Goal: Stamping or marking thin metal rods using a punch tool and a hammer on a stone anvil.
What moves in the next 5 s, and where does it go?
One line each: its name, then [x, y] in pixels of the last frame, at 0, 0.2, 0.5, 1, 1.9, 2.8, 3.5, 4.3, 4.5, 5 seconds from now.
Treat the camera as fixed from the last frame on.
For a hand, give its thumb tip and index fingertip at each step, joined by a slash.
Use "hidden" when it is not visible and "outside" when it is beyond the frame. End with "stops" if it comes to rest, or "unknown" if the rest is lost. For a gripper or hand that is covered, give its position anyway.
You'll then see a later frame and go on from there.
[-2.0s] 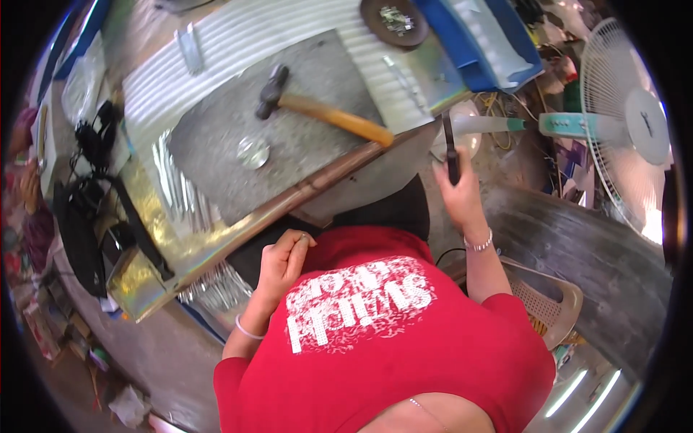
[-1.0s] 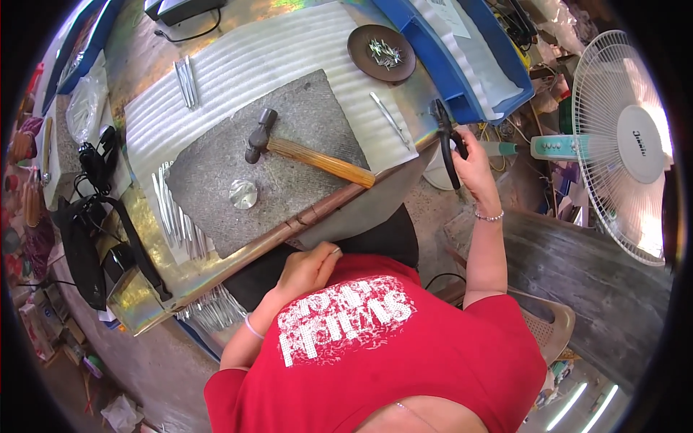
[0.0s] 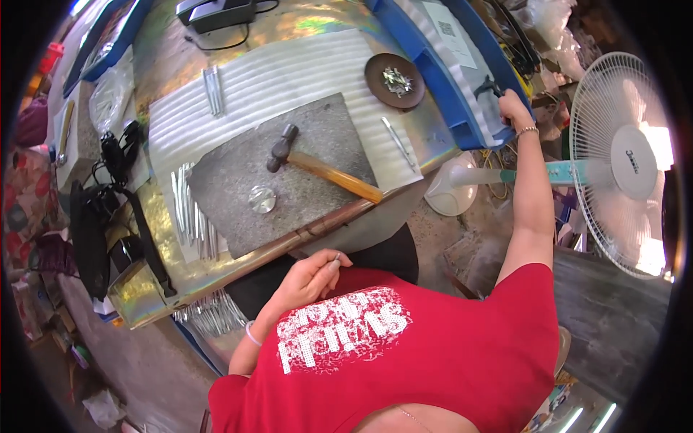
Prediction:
wooden-handled ball-peen hammer: [319, 169] [319, 169] [314, 162] [420, 80] [417, 81] [312, 209] [323, 174] [322, 168] [321, 170] [302, 181]
thin silver metal rod: hidden [293, 289] [232, 266] [230, 229] [220, 236] [243, 234] [215, 231] [223, 219] [222, 217] [277, 229]
left hand: [337, 266]/[346, 266] [291, 283]/[303, 275] [229, 268]/[223, 258] [218, 249]/[207, 249] [223, 250]/[230, 229] [250, 245]/[265, 236] [238, 233]/[243, 228] [257, 211]/[257, 206] [252, 210]/[256, 206] [263, 217]/[270, 205]
right hand: [502, 102]/[500, 100] [503, 86]/[507, 76] [335, 195]/[320, 156] [413, 88]/[420, 83] [402, 93]/[398, 95] [295, 253]/[284, 239] [304, 199]/[300, 193] [306, 195]/[310, 186] [305, 196]/[309, 186] [298, 212]/[294, 177]

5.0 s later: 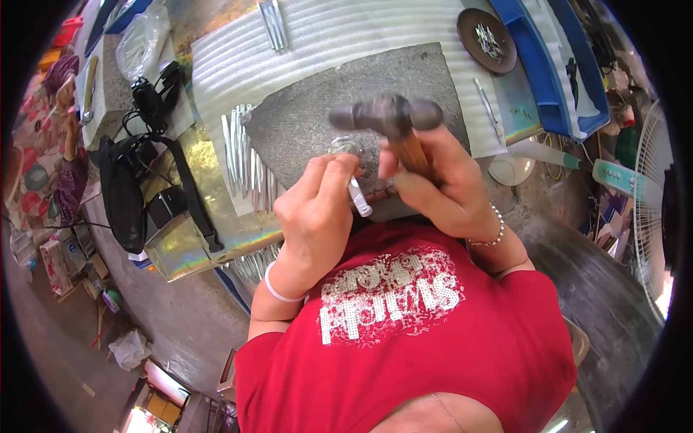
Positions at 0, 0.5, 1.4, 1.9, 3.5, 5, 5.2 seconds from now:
wooden-handled ball-peen hammer: [405, 146] [450, 199] [421, 246] [558, 359] [394, 136] stops
thin silver metal rod: [355, 193] [364, 176] [357, 172] [362, 173] [372, 214] [392, 240] [390, 237]
thin silver metal rod with pins: [488, 109] [488, 109] [488, 109] [488, 109] [502, 157] [398, 239] [394, 239]
left hand: [339, 176]/[351, 164] [345, 178]/[352, 167] [349, 170]/[352, 167] [347, 169]/[351, 169] [380, 211]/[391, 194] [401, 227]/[389, 222] [399, 216]/[387, 213]
right hand: [393, 181]/[391, 138] [461, 236]/[439, 182] [465, 262]/[444, 212] [476, 257]/[468, 207] [509, 137]/[506, 132] [393, 185]/[402, 195] [388, 166]/[400, 181]

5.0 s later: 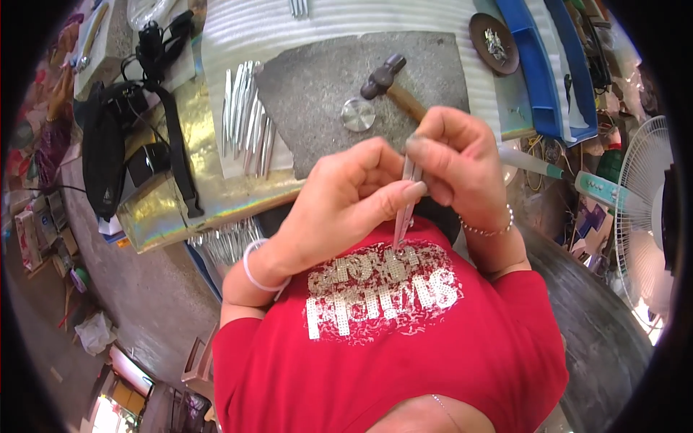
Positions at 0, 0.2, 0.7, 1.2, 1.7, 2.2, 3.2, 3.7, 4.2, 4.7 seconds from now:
thin silver metal rod: [404, 200] [402, 196] [403, 196] [426, 215] [431, 226] [385, 233] [378, 227] [401, 223] [429, 220] [441, 217]
thin silver metal rod with pins: [414, 195] [410, 195] [413, 196] [432, 218] [433, 230] [394, 233] [387, 228] [410, 225] [430, 222] [439, 219]
left hand: [415, 186]/[400, 182] [416, 172]/[399, 173] [425, 168]/[404, 171] [454, 205]/[428, 198] [446, 203]/[428, 200] [408, 218]/[385, 213] [390, 197]/[378, 205] [413, 186]/[400, 198] [444, 188]/[427, 198] [457, 185]/[441, 193]
right hand: [412, 142]/[418, 155] [408, 125]/[417, 142] [416, 125]/[419, 140] [455, 150]/[453, 165] [457, 159]/[454, 179] [416, 160]/[415, 177] [409, 162]/[410, 179] unknown

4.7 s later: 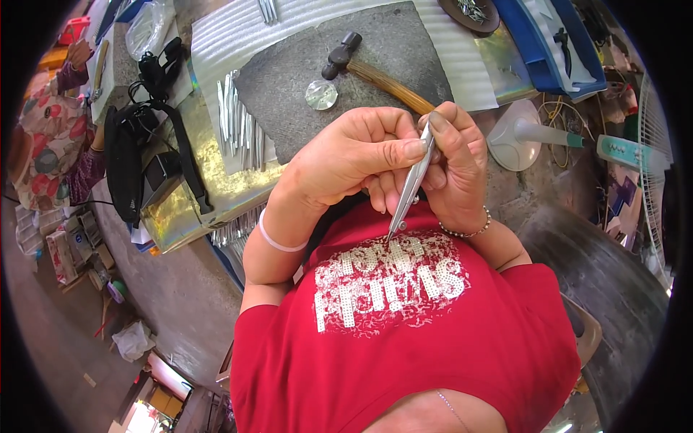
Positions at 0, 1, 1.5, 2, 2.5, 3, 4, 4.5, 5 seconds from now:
thin silver metal rod: [412, 179] [383, 161] [372, 160] [375, 161] [386, 151] [329, 137] [335, 179] [329, 165] [248, 123]
thin silver metal rod with pins: [417, 184] [399, 164] [388, 163] [390, 165] [402, 154] [428, 106] [459, 49] stops
left hand: [420, 140]/[411, 154] [402, 117]/[390, 133] [388, 118]/[376, 136] [392, 124]/[378, 140] [406, 131]/[390, 132] [311, 128]/[303, 121] [342, 190]/[339, 184] [335, 175]/[334, 173] [210, 131]/[221, 118]
right hand: [438, 114]/[437, 129] [429, 87]/[424, 105] [409, 87]/[406, 103] [412, 94]/[409, 109] [430, 73]/[424, 92] [440, 39]/[446, 24] [318, 145]/[321, 147] [310, 129]/[314, 135] [313, 145]/[299, 117]

